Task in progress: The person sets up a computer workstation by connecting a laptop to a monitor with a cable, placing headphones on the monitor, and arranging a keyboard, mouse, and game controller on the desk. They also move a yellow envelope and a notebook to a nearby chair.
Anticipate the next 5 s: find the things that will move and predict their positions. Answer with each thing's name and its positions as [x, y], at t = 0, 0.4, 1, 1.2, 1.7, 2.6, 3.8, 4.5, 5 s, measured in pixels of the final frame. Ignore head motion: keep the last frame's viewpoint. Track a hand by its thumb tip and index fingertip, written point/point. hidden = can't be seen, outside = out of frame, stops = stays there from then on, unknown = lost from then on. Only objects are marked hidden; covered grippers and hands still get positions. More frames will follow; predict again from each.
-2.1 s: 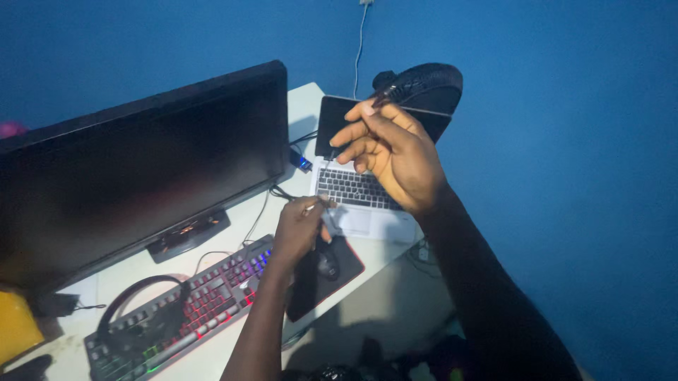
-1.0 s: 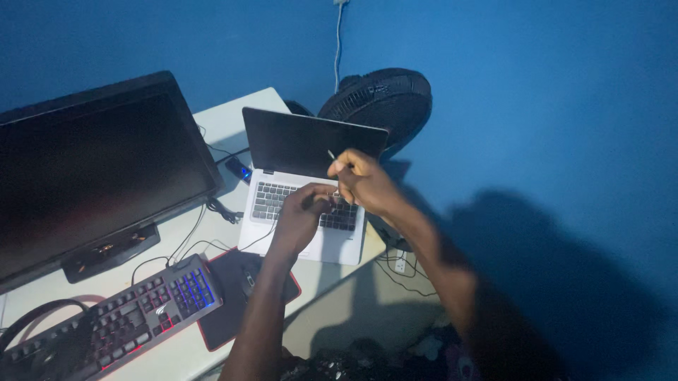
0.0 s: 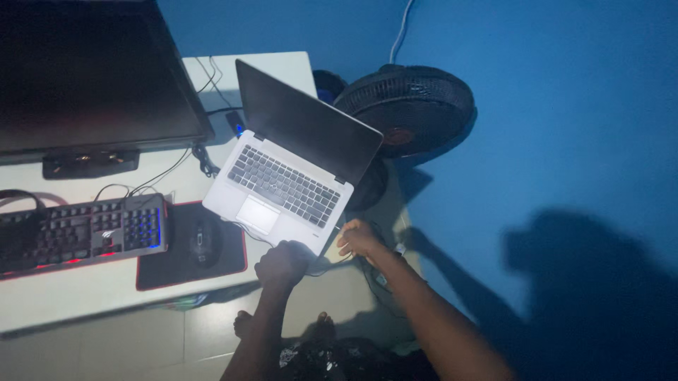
thin black audio cable: [316, 273] [328, 266] [335, 267] [335, 268] [333, 262] [331, 261] [289, 258] [251, 238] [257, 252]
left hand: [304, 255]/[293, 256] [300, 259]/[291, 263] [312, 273]/[302, 234] [314, 272]/[306, 234] [315, 269]/[309, 234] [313, 275]/[306, 239] [253, 274]/[248, 237] [226, 264]/[223, 248] [229, 228]/[238, 214]
right hand: [345, 234]/[343, 232] [343, 237]/[340, 233] [342, 238]/[341, 237] [340, 238]/[340, 237] [344, 232]/[342, 231] [337, 226]/[337, 229] [329, 258]/[327, 257] [309, 236]/[309, 235] [278, 257]/[282, 249]

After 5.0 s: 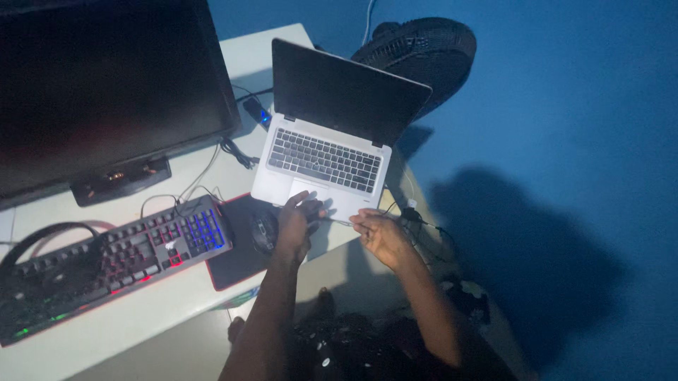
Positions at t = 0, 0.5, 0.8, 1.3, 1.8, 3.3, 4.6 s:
thin black audio cable: [339, 221] [318, 237] [310, 227] [285, 219] [182, 234] [146, 192] [257, 104]
left hand: [309, 205]/[308, 192] [284, 229]/[277, 211] [260, 234]/[250, 213] [199, 225]/[193, 211] [116, 261]/[108, 252] [61, 261]/[37, 253] [239, 86]/[239, 96]
right hand: [362, 220]/[361, 214] [370, 233]/[362, 221] [369, 222]/[365, 223] [316, 209]/[315, 203] [220, 203]/[218, 199] [135, 157]/[138, 158] [254, 116]/[255, 125]

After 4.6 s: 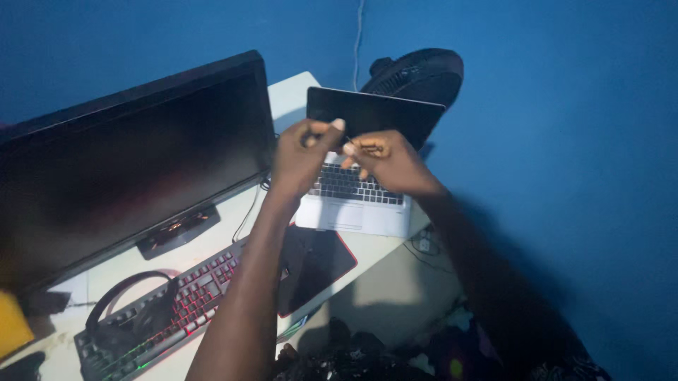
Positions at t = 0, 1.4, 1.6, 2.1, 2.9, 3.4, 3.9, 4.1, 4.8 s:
thin black audio cable: [347, 140] [417, 72] [410, 60] [393, 43] [351, 38] [352, 59] [348, 24] [352, 47] [367, 31]
left hand: [335, 128]/[329, 136] [423, 79]/[406, 80] [420, 55]/[406, 68] outside/[368, 20] [309, 6]/[297, 8] [287, 16]/[272, 32] outside outside outside
right hand: [348, 150]/[344, 158] [483, 66]/[483, 67] [462, 68]/[461, 71] [436, 70]/[437, 73] [440, 72]/[441, 80] [436, 78]/[438, 81] [422, 87]/[419, 81] [433, 84]/[431, 77] [426, 59]/[424, 53]

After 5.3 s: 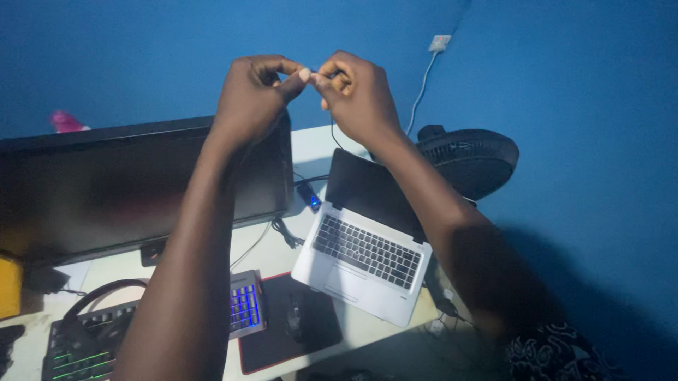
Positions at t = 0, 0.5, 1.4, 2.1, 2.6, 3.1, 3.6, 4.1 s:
thin black audio cable: [332, 122] [276, 90] [207, 210] [213, 222] [224, 218] [233, 201] [240, 191] [234, 190]
black headphones: [101, 315] [101, 315] [117, 314] [128, 266] [198, 250] [236, 215] [235, 199] [234, 187]
left hand: [305, 73]/[301, 82] [265, 89]/[261, 95] [103, 303]/[102, 304] [84, 283]/[72, 280] [117, 239]/[129, 240] [169, 194]/[187, 195] [188, 170]/[193, 189] [203, 162]/[203, 188]
right hand: [314, 77]/[320, 79] [274, 94]/[278, 89] [203, 219]/[196, 209] [197, 228]/[204, 221] [211, 230]/[223, 223] [233, 212]/[232, 201] [231, 195]/[240, 192] [235, 189]/[243, 187]

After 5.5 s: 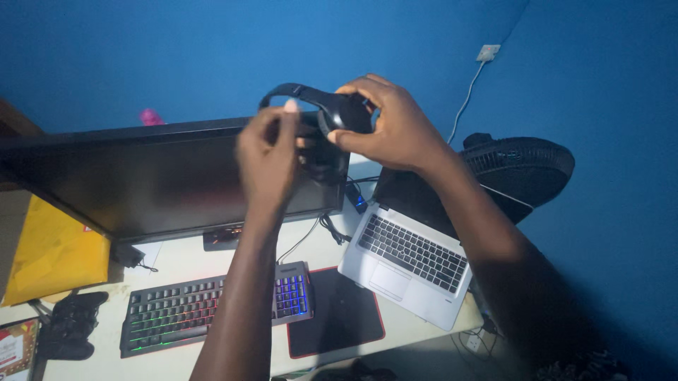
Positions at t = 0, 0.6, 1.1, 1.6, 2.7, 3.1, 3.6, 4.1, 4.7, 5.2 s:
thin black audio cable: hidden [409, 147] [385, 145] [374, 118] [399, 124] hidden hidden hidden hidden [361, 170]
black headphones: [316, 125] [321, 129] [327, 108] [345, 74] [351, 66] [331, 99] [337, 130] [342, 136] [337, 143] [332, 140]
left hand: [291, 109]/[293, 119] [287, 107]/[288, 83] [315, 68]/[305, 49] [359, 30]/[363, 20] outside/[349, 6] [321, 28]/[329, 37] [343, 70]/[339, 79] [353, 74]/[340, 89] [341, 89]/[320, 89] [334, 135]/[320, 132]
right hand: [332, 139]/[333, 99] [375, 124]/[354, 85] [374, 98]/[357, 68] [381, 52]/[370, 31] [383, 74]/[378, 57] [347, 104]/[342, 91] [357, 87]/[355, 84] [342, 103]/[346, 87] [343, 106]/[339, 91] [357, 113]/[357, 109]

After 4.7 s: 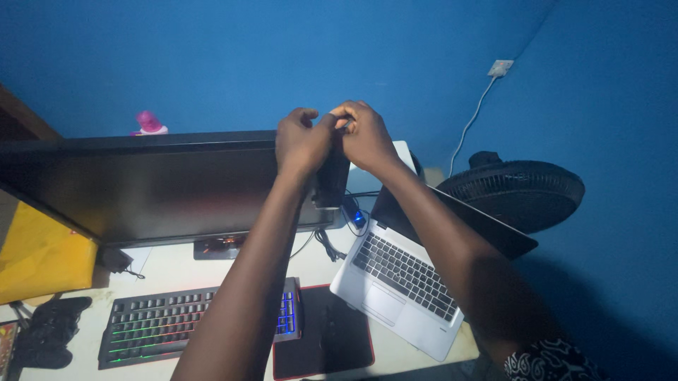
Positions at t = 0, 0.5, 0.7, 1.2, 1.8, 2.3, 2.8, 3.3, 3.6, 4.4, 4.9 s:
thin black audio cable: hidden [350, 199] [351, 204] [352, 210] [354, 218] [352, 224] [352, 227] [338, 234] [340, 223] [356, 171] [361, 183]
black headphones: [332, 164] [326, 161] [328, 161] [315, 158] stops
left hand: [331, 117]/[313, 114] [324, 163]/[310, 158] [334, 165]/[322, 172] [325, 159]/[315, 165] [325, 164]/[314, 172] [324, 169]/[310, 174] [291, 175]/[275, 169] [279, 221]/[284, 221] [298, 246]/[303, 240] [324, 237]/[323, 230] [346, 233]/[339, 219]
right hand: [334, 133]/[331, 118] [349, 141]/[349, 137] [344, 159]/[345, 154] [345, 171]/[344, 166] [355, 184]/[355, 178] [355, 202]/[354, 196] [358, 199]/[360, 194] [352, 246]/[353, 242] [346, 253]/[347, 237] [362, 164]/[367, 159] [373, 148]/[378, 151]

